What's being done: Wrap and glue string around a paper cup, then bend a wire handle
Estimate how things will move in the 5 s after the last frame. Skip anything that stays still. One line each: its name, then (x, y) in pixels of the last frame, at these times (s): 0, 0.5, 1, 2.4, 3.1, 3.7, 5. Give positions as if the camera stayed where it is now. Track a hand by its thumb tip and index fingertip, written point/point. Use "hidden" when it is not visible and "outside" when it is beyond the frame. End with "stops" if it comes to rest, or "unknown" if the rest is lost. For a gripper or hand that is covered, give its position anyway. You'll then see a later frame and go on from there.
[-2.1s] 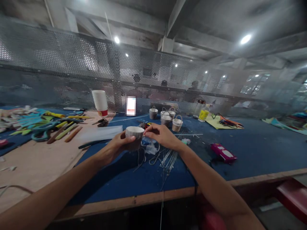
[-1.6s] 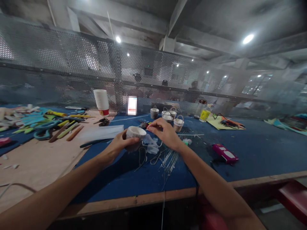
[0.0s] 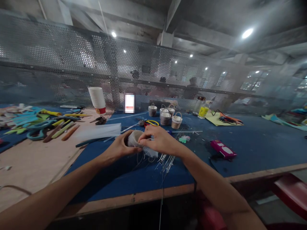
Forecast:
right hand: (140, 141)/(139, 144) (144, 140)/(143, 144) (139, 134)/(139, 135) (140, 136)/(141, 138) (139, 138)/(140, 140) (138, 139)/(137, 142) (137, 140)/(137, 141)

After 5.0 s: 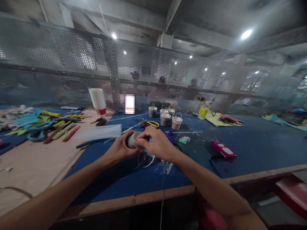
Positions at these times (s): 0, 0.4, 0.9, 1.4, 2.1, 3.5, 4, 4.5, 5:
right hand: (138, 141)/(138, 142) (138, 140)/(139, 142) (138, 141)/(138, 142) (140, 142)/(138, 143) (142, 137)/(141, 139) (138, 138)/(137, 138) (137, 139)/(136, 140) (140, 135)/(140, 135) (139, 136)/(140, 137)

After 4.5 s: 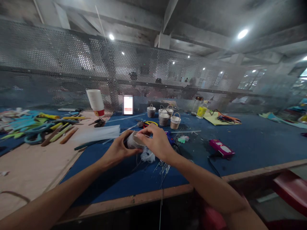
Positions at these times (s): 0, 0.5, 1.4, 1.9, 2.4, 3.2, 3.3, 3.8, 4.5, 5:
paper cup: (134, 141) (134, 141) (132, 142) (133, 142) (133, 142) (136, 141) (137, 139) (126, 131) (129, 132) (133, 134)
white lace ribbon: (148, 155) (146, 157) (146, 158) (146, 158) (147, 158) (149, 155) (150, 152) (140, 138) (146, 147) (147, 154)
curved white paper rim strip: hidden hidden hidden hidden hidden hidden hidden (135, 170) (117, 195) (117, 195)
left hand: (143, 149)/(138, 136) (143, 148)/(138, 136) (143, 150)/(138, 139) (142, 150)/(139, 139) (144, 150)/(139, 139) (143, 150)/(139, 137) (142, 147)/(138, 134) (132, 135)/(130, 127) (134, 137)/(131, 128) (134, 136)/(137, 129)
right hand: (138, 135)/(138, 136) (137, 136)/(138, 137) (135, 140)/(133, 140) (135, 140)/(133, 140) (135, 140)/(133, 140) (139, 135)/(138, 136) (143, 128)/(141, 130) (126, 164)/(118, 168) (136, 138)/(141, 133) (139, 138)/(139, 135)

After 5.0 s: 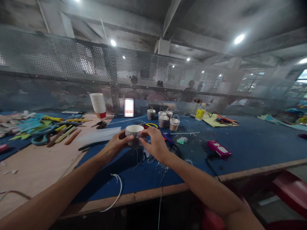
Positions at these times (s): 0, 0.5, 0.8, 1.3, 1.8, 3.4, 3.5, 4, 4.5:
paper cup: (134, 135) (131, 132) stops
blue hot glue gun: (167, 138) (167, 138) (166, 137) (173, 127) (162, 115) (158, 134) stops
white lace ribbon: (148, 153) (145, 144) (145, 144) (144, 145) (146, 148) stops
left hand: (135, 136)/(138, 130) (133, 135)/(133, 127) (134, 135)/(132, 127) (134, 135)/(132, 127) (135, 140)/(130, 126) (134, 139)/(128, 123) stops
right hand: (140, 139)/(140, 136) (168, 130)/(170, 131) (166, 139)/(174, 144) (173, 128)/(173, 134) (164, 125)/(161, 119) unknown

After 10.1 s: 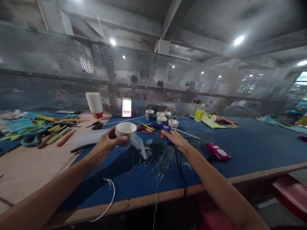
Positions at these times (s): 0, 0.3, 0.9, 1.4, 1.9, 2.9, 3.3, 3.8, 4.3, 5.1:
paper cup: (126, 133) (127, 136) (127, 135) (128, 138) (129, 140) (131, 143) (131, 142) (130, 140) (130, 142) (132, 143)
blue hot glue gun: (164, 129) (163, 134) (165, 139) hidden hidden hidden hidden hidden hidden hidden
white lace ribbon: (140, 146) (141, 147) (143, 150) (146, 149) (149, 149) stops
left hand: (128, 136)/(127, 128) (127, 136)/(130, 131) (130, 139)/(129, 130) (128, 141)/(131, 131) (125, 144)/(132, 133) (125, 147)/(136, 137) (125, 143)/(136, 135) (125, 139)/(134, 134) (125, 141)/(134, 134) (125, 139)/(135, 136)
right hand: (161, 130)/(162, 138) (162, 136)/(170, 143) (136, 140)/(138, 138) (139, 135)/(143, 137) (140, 135)/(144, 136) (142, 139)/(145, 139) (143, 136)/(145, 136) (145, 138)/(148, 139) (143, 139)/(148, 138) (142, 137)/(144, 137)

